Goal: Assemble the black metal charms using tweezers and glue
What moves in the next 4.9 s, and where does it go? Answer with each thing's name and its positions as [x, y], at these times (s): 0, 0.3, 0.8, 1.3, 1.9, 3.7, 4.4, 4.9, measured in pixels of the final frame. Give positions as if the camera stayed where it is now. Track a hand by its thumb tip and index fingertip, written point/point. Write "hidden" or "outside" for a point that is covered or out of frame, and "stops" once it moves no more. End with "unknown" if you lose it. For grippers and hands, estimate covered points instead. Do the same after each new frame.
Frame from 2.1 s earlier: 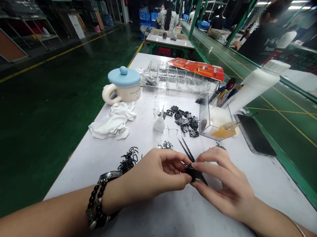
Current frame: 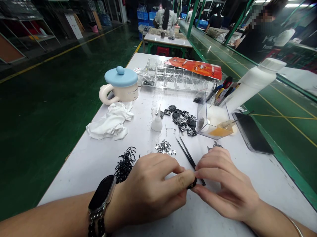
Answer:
black and silver metal charm: [192, 183] [189, 177] [195, 178] [195, 178] [193, 176] [187, 173] [184, 173] [189, 179]
left hand: [180, 180]/[191, 179] [184, 182]/[195, 173] [183, 182]/[192, 174] [182, 180]/[193, 172] [184, 182]/[191, 173] [180, 182]/[193, 167] [181, 181]/[196, 169] [183, 190]/[206, 183]
right hand: [198, 182]/[197, 179] [197, 180]/[195, 175] [202, 183]/[198, 176] [202, 179]/[194, 175] [197, 182]/[193, 171] [249, 126]/[267, 122] [250, 125]/[259, 123] [234, 181]/[237, 150]

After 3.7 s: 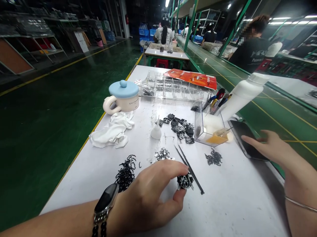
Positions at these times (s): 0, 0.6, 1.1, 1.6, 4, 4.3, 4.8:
black and silver metal charm: [185, 181] [179, 179] [179, 179] hidden [270, 174] stops
left hand: [177, 188]/[188, 173] [177, 188]/[190, 175] [179, 196]/[199, 188] outside unknown
right hand: [243, 133]/[261, 129] [246, 133]/[254, 130] [227, 187]/[229, 157] [199, 214]/[197, 184] outside [166, 144]/[169, 137] [172, 157]/[169, 149]

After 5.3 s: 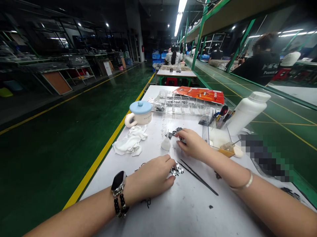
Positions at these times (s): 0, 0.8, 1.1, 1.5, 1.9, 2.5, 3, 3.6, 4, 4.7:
black and silver metal charm: hidden [183, 170] [179, 176] [177, 174] [179, 179] [182, 187] stops
small white glue bottle with nozzle: [166, 144] [166, 144] [166, 144] [166, 144] [166, 144] [208, 146] [217, 180] [212, 181] [210, 181] [213, 179]
black tweezers: [198, 176] [195, 175] [194, 174] [193, 174] [197, 169] stops
left hand: [172, 175]/[174, 174] [180, 186]/[183, 164] [177, 183]/[183, 168] [173, 182]/[180, 168] [175, 188]/[181, 173] [181, 195]/[183, 183] stops
right hand: [176, 142]/[175, 137] [191, 168]/[190, 166] [186, 177]/[186, 172] [196, 178]/[195, 174] [184, 159]/[185, 153] [208, 142]/[206, 151] [214, 179]/[214, 178] [209, 180]/[208, 181] [208, 179]/[205, 179] [211, 179]/[210, 179]

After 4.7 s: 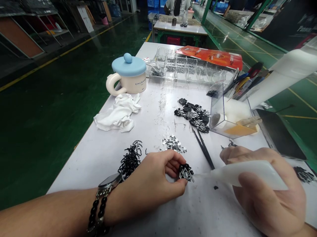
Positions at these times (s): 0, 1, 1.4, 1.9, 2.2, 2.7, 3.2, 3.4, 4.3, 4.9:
black and silver metal charm: [186, 172] [187, 172] [188, 184] [190, 199] [191, 196] [198, 191] [198, 190] [198, 188] [189, 176] [189, 172]
small white glue bottle with nozzle: [249, 175] [243, 151] [177, 119] [169, 114] stops
tiny silver metal piece: hidden hidden hidden hidden [184, 150] [190, 152] [190, 150] [189, 152] [208, 166] [195, 169]
left hand: [184, 183]/[188, 169] [186, 182]/[188, 168] [183, 194]/[191, 179] [185, 211]/[195, 193] [185, 207]/[196, 190] [193, 203]/[197, 181] [195, 204]/[195, 179] [192, 201]/[195, 179] [187, 187]/[200, 167] [190, 185]/[190, 162]
right hand: [242, 171]/[239, 172] [246, 145]/[238, 145] [180, 125]/[184, 114] [187, 149]/[186, 149] [186, 149]/[185, 150] [196, 154]/[194, 157] [197, 154]/[194, 152] [196, 156]/[192, 152] [205, 169]/[207, 166] [197, 171]/[193, 169]

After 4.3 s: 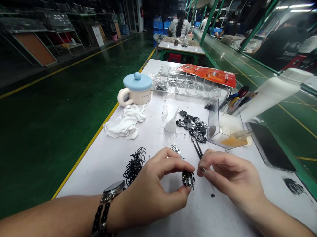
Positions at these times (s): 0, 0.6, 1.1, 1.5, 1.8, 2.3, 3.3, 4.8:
tiny silver metal piece: [204, 170] [193, 173] [192, 172] [195, 175] [196, 176] [197, 179] [198, 179] hidden
left hand: [186, 188]/[197, 171] [189, 186]/[189, 167] [189, 183]/[187, 166] [187, 186]/[188, 170] [185, 187]/[190, 171] [185, 191]/[194, 176] [187, 191]/[193, 175] [191, 189]/[194, 172]
right hand: [202, 173]/[203, 169] [195, 175]/[192, 173] [196, 171]/[194, 175] [201, 175]/[198, 178] [204, 181]/[201, 180] [206, 181]/[202, 182] [207, 183]/[203, 184] [197, 177]/[200, 183]

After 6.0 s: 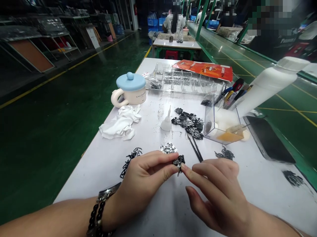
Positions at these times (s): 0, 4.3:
black and silver metal charm: [179, 162] [175, 171]
left hand: [177, 167]/[181, 157] [170, 178]/[173, 140]

